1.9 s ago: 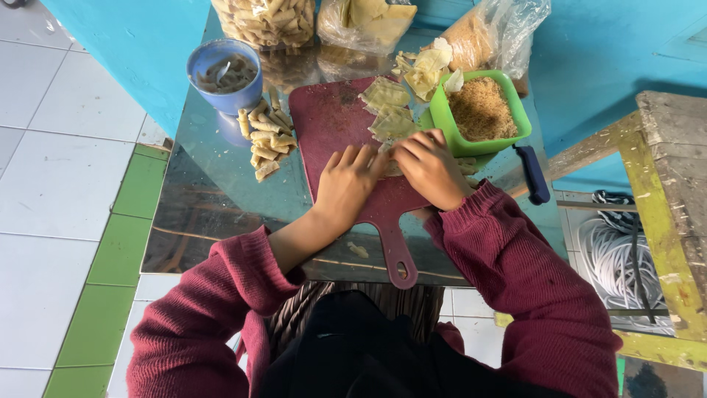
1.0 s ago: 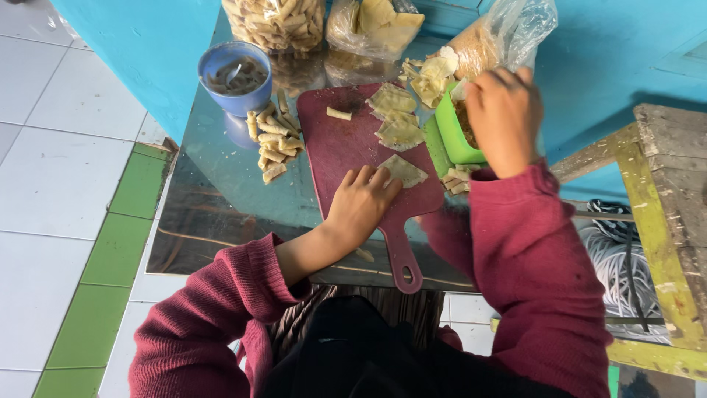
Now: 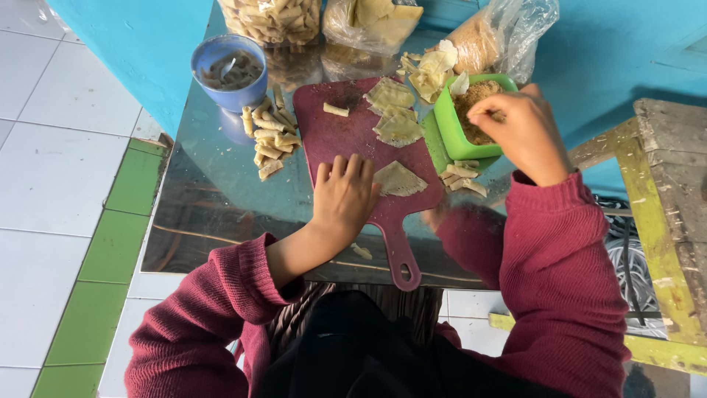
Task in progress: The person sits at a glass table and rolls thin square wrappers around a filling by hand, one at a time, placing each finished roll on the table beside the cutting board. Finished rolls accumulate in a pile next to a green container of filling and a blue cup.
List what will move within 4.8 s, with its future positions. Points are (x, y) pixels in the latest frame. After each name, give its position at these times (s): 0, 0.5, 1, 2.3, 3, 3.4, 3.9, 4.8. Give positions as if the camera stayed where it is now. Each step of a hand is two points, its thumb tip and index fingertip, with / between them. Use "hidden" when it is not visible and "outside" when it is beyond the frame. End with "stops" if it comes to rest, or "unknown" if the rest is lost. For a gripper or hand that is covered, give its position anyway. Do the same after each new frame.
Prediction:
thin pale pastry wrapper: (400, 180) (387, 177) (386, 176) (400, 179) (395, 176) stops
left hand: (375, 186)/(366, 169) (375, 188)/(361, 174) (381, 185)/(358, 173) (377, 201)/(394, 184) (373, 196)/(387, 180) (387, 175)/(382, 171) (388, 177)/(385, 171) (387, 176)/(387, 166)
right hand: (475, 118)/(473, 113) (397, 186)/(392, 174) (394, 190)/(393, 177) (412, 183)/(418, 175) (414, 195)/(398, 185) (402, 185)/(401, 180) (400, 182)/(402, 177) (401, 176)/(400, 172)

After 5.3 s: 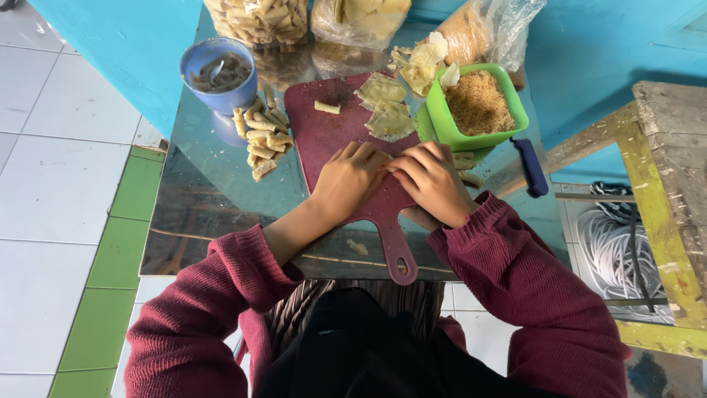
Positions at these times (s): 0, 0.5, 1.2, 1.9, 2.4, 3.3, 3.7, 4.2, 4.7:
thin pale pastry wrapper: (390, 166) (394, 169) (370, 139) (305, 147) stops
thin pale pastry wrapper: (390, 127) (390, 127) (390, 127) (397, 125) (392, 127) (386, 160) (376, 167) (377, 165) (389, 160)
thin square pastry wrapper: (388, 109) (388, 109) (388, 109) (388, 109) (391, 111) (377, 133) stops
left hand: (383, 173)/(382, 162) (382, 170)/(381, 165) (342, 115)/(344, 101) (376, 133)/(385, 119) (377, 127)/(378, 113) (369, 167)/(357, 147) (369, 159)/(354, 152) (374, 162)/(361, 153) (379, 164)/(373, 155)
right hand: (397, 176)/(394, 166) (398, 170)/(401, 165) (373, 139)/(377, 134) (460, 127)/(460, 121) (460, 125)/(460, 120) (422, 123)/(423, 119) (381, 165)/(382, 156) (382, 166)/(379, 158) (403, 153)/(405, 148)

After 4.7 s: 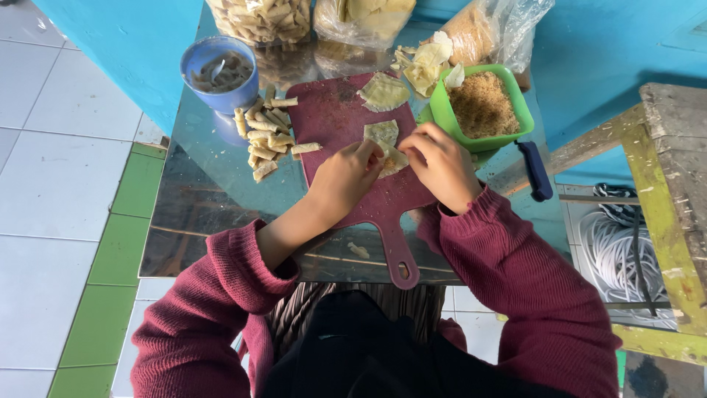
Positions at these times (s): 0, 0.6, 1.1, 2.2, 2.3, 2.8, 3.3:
thin pale pastry wrapper: (391, 163) (388, 165) (384, 167) (381, 156) (381, 154) (380, 149) (375, 138)
left hand: (381, 165)/(375, 156) (365, 179)/(380, 163) (370, 173)/(375, 163) (378, 155)/(373, 150) (376, 154)/(373, 145) (372, 157)/(372, 149) (365, 162)/(374, 149)
right hand: (406, 154)/(407, 149) (395, 158)/(401, 147) (389, 175)/(390, 164) (389, 159)/(390, 152) (391, 157)/(392, 149) (393, 154)/(387, 146) (389, 148)/(380, 126)

